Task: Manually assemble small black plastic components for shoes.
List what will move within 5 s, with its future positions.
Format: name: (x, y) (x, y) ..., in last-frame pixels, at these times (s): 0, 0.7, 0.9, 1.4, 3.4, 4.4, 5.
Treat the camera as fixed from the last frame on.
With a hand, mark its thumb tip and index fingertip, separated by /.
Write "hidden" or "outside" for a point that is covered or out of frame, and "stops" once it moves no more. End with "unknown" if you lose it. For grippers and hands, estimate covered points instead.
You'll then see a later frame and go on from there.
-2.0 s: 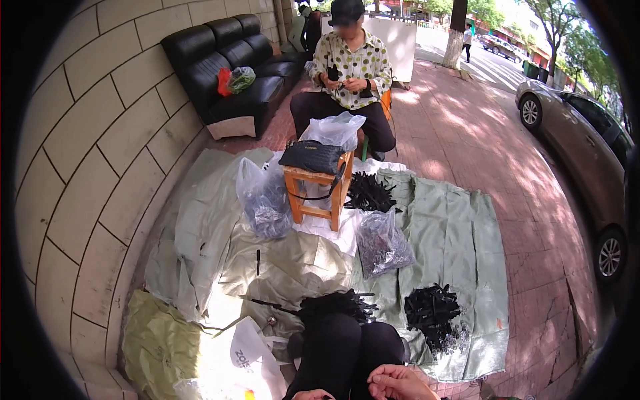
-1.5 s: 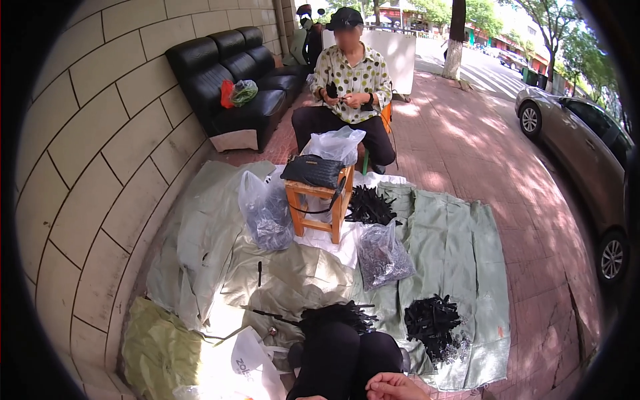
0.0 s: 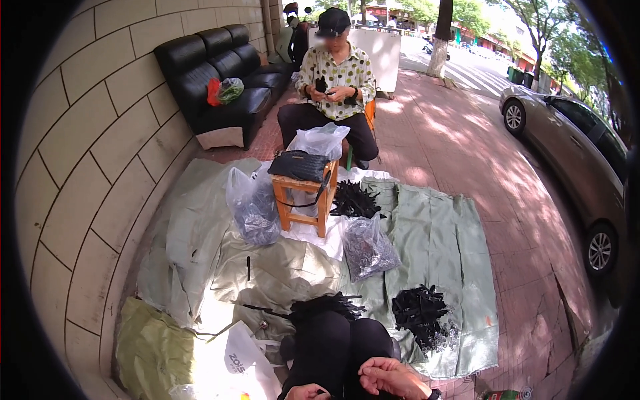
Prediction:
short black strap with small metal buckle: hidden hidden (321, 395) (322, 393) (321, 392) (350, 395) (348, 391)
left hand: (327, 394)/(331, 397) (327, 395)/(330, 398) (328, 394)/(330, 396) (328, 396)/(331, 398) (327, 391)/(331, 393) (348, 389)/(350, 392) (346, 389)/(350, 391)
right hand: (368, 370)/(364, 374) (365, 373)/(360, 377) (367, 370)/(362, 375) (368, 371)/(364, 374) (366, 371)/(358, 375) outside/(352, 397) (355, 398)/(356, 395)

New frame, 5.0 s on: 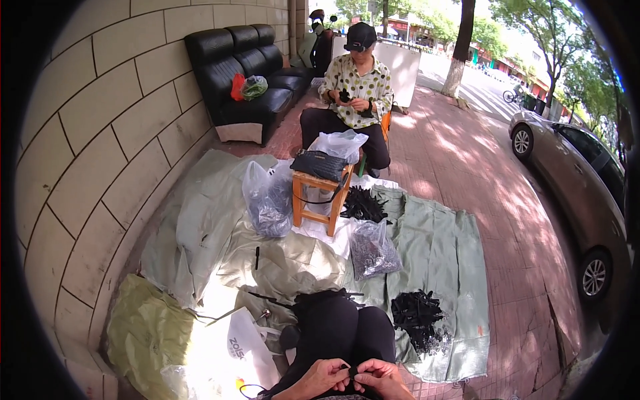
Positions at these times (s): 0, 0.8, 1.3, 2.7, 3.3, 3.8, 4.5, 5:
short black strap with small metal buckle: (352, 373) (351, 381) (351, 381) (350, 372) (356, 381) (349, 399) outside outside
left hand: (349, 372)/(352, 375) (349, 380)/(349, 385) (347, 383)/(346, 392) (351, 373)/(350, 376) (354, 380)/(352, 385) (351, 396)/outside outside outside
right hand: (359, 379)/(360, 376) (357, 384)/(359, 380) (357, 389)/(358, 385) (358, 370)/(358, 374) (362, 386)/(362, 384) outside/(353, 399) outside outside

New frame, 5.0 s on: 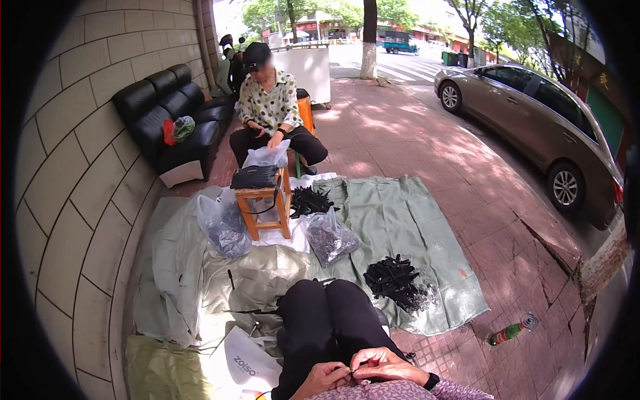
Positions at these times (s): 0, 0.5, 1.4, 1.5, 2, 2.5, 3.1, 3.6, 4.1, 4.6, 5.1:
short black strap with small metal buckle: (352, 374) (355, 364) (349, 356) (348, 355) (345, 351) (347, 356) (354, 328) (351, 333) (349, 334) (352, 320) (359, 323)
left hand: (351, 373)/(350, 378) (352, 364)/(356, 367) (345, 354)/(346, 361) (344, 355)/(346, 361) (346, 350)/(347, 358) (345, 354)/(348, 362) (342, 315)/(347, 326) (348, 327)/(346, 334) (346, 330)/(346, 335) (345, 313)/(340, 320) (349, 312)/(347, 321)
right hand: (357, 374)/(353, 372) (360, 364)/(360, 362) (351, 346)/(352, 348) (350, 347)/(351, 350) (350, 351)/(351, 351) (353, 356)/(352, 354) (357, 328)/(357, 324) (355, 334)/(355, 330) (353, 333)/(353, 330) (355, 322)/(356, 317) (362, 326)/(363, 320)

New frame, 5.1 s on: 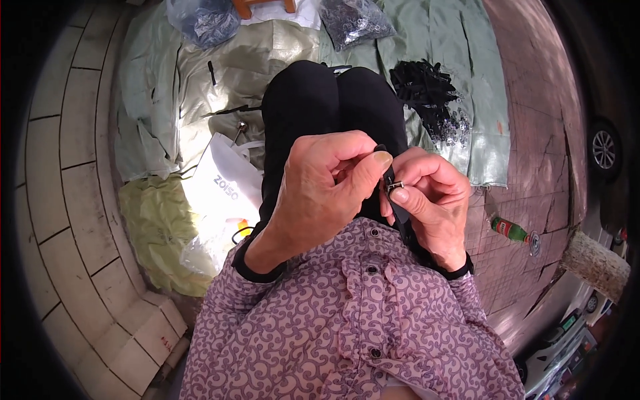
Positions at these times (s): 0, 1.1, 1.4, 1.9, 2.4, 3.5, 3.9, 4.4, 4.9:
short black strap with small metal buckle: (393, 186) (378, 173) (373, 175) (370, 172) (370, 168) (356, 169) (349, 164) (352, 171) (351, 182)
left hand: (378, 156)/(370, 171) (375, 151)/(362, 160) (367, 149)/(353, 159) (364, 146)/(359, 158) (363, 144)/(359, 156) (355, 155)/(342, 163) (348, 151)/(337, 162) (352, 154)/(336, 174) (347, 167)/(332, 184)
right hand: (396, 192)/(401, 181) (382, 179)/(384, 168) (377, 180)/(378, 169) (376, 177)/(376, 169) (377, 180)/(378, 172) (366, 174)/(369, 173) (358, 167)/(356, 162) (360, 172)/(356, 167) (357, 182)/(356, 175)

